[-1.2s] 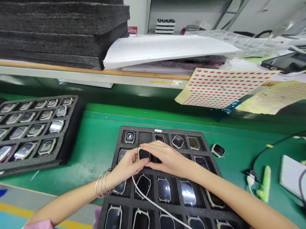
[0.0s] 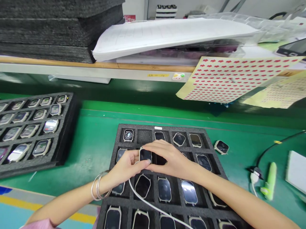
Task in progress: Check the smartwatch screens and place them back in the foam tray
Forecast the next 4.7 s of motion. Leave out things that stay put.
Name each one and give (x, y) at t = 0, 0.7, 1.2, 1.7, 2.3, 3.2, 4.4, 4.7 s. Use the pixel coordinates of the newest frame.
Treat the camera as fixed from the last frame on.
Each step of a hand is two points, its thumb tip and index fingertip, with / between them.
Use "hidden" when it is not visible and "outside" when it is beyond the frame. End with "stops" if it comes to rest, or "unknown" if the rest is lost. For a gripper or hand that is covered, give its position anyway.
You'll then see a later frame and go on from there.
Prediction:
black watch charger with white cable: hidden hidden hidden hidden hidden hidden (137, 151) (145, 158)
silver smartwatch: (146, 156) (147, 157) (143, 155) (142, 157) (143, 163) (143, 165) (103, 138) (103, 138)
left hand: (152, 160)/(147, 163) (153, 172)/(149, 166) (148, 159)/(144, 163) (147, 162)/(144, 167) (145, 166)/(148, 174) (144, 169)/(146, 175) (144, 157)/(145, 156) (154, 165)/(152, 160)
right hand: (147, 165)/(141, 151) (150, 166)/(142, 151) (144, 163)/(139, 149) (145, 170)/(139, 151) (148, 167)/(139, 154) (149, 172)/(140, 155) (117, 136)/(114, 132) (165, 142)/(158, 134)

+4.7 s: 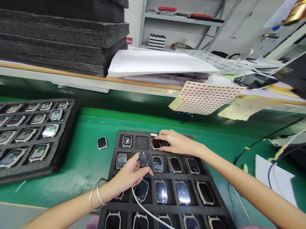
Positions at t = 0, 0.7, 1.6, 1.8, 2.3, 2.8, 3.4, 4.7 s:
black watch charger with white cable: (144, 160) hidden hidden hidden hidden hidden (154, 163) hidden
silver smartwatch: (156, 143) (151, 159) (151, 167) (151, 166) (151, 167) (152, 166) (158, 145) (158, 145)
silver smartwatch: (172, 144) (172, 144) (172, 144) (172, 144) (172, 144) (172, 144) (173, 146) (158, 164)
left hand: (153, 165)/(150, 162) (161, 173)/(156, 163) (158, 169)/(155, 169) (158, 168)/(155, 168) (158, 169)/(157, 168) (159, 170)/(159, 166) (163, 172)/(160, 166) (166, 170)/(163, 169)
right hand: (160, 146)/(154, 140) (154, 167)/(149, 154) (154, 173)/(149, 160) (154, 173)/(150, 159) (154, 174)/(150, 160) (156, 173)/(151, 159) (171, 148)/(172, 143) (158, 175)/(155, 157)

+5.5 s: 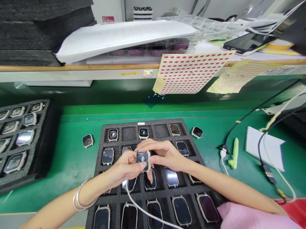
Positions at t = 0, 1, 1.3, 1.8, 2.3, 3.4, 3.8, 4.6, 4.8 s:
black watch charger with white cable: hidden (143, 152) (145, 153) (142, 153) hidden hidden (143, 154) (149, 163) (153, 164)
silver smartwatch: (143, 160) (161, 132) stops
silver smartwatch: (175, 130) (176, 130) (177, 130) (151, 155) (142, 154) (144, 157) (162, 137) (179, 130) (179, 130)
silver smartwatch: (182, 148) (182, 148) (182, 148) (182, 148) (182, 148) (182, 148) (183, 149) (185, 151) (182, 156)
left hand: (147, 164)/(148, 170) (151, 165)/(149, 159) (153, 166)/(151, 159) (153, 171)/(152, 154) (150, 157)/(150, 156) (151, 161)/(149, 159) (153, 167)/(150, 157) (158, 174)/(155, 164) (162, 182)/(160, 169)
right hand: (150, 162)/(141, 152) (172, 133)/(167, 125) (177, 134)/(173, 127) (155, 162)/(149, 146) (142, 160)/(138, 148) (145, 165)/(141, 150) (163, 145)/(161, 129) (188, 160)/(185, 148) (184, 169)/(178, 152)

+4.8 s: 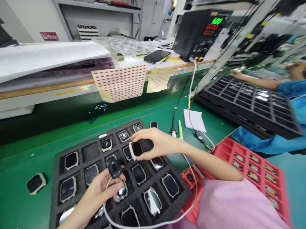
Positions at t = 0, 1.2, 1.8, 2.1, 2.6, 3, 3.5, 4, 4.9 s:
silver smartwatch: (137, 149) (114, 174) (115, 174) (115, 174) (132, 151) (136, 149) (141, 146) (146, 143) (146, 143)
silver smartwatch: (128, 153) (128, 153) (128, 153) (128, 153) (128, 153) (128, 153) (126, 148) (113, 173) (116, 175)
left hand: (123, 182)/(124, 170) (118, 174)/(116, 179) (118, 174)/(118, 178) (119, 175)/(120, 177) (124, 187)/(123, 174) (122, 180)/(122, 175) (122, 185)/(121, 172) (118, 173)/(117, 179) (118, 176)/(120, 178)
right hand: (138, 160)/(132, 148) (114, 181)/(107, 168) (115, 184)/(108, 168) (115, 182)/(109, 168) (133, 160)/(127, 145) (137, 153)/(132, 146) (128, 157)/(123, 147) (113, 182)/(109, 169) (115, 189)/(109, 169)

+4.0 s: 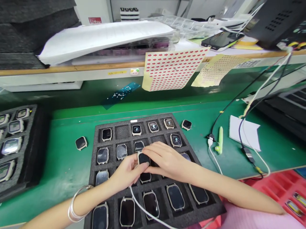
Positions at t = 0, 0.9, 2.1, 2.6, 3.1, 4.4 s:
silver smartwatch: (144, 159) (144, 162) (159, 146) (159, 143) stops
silver smartwatch: (139, 146) (139, 146) (139, 146) (137, 154) (134, 164) (133, 160)
left hand: (151, 162)/(147, 165) (151, 164)/(149, 166) (151, 179)/(151, 167) unknown
right hand: (144, 168)/(142, 154) (145, 174)/(142, 154) (160, 153)/(158, 139) unknown

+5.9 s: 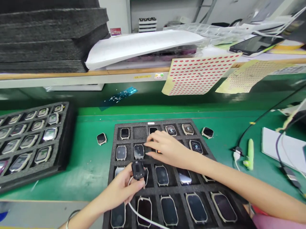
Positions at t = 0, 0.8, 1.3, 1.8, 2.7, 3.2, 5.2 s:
black watch charger with white cable: (138, 169) hidden hidden hidden hidden (136, 163) hidden
silver smartwatch: (139, 151) (137, 168) (132, 169) (132, 167) (136, 166) (139, 143) (131, 132)
silver smartwatch: (121, 152) (121, 152) (121, 152) (121, 152) (121, 152) (121, 152) (126, 166)
black foam tray of smartwatches: (162, 175) (162, 175) (162, 175) (161, 167) (160, 155) stops
left hand: (145, 182)/(145, 175) (142, 180)/(142, 167) (140, 172)/(139, 172) (138, 169)/(137, 174) (141, 168)/(143, 165) (144, 174)/(143, 163) (127, 166)/(133, 167)
right hand: (150, 155)/(147, 148) (140, 177)/(132, 162) (139, 182)/(134, 167) unknown

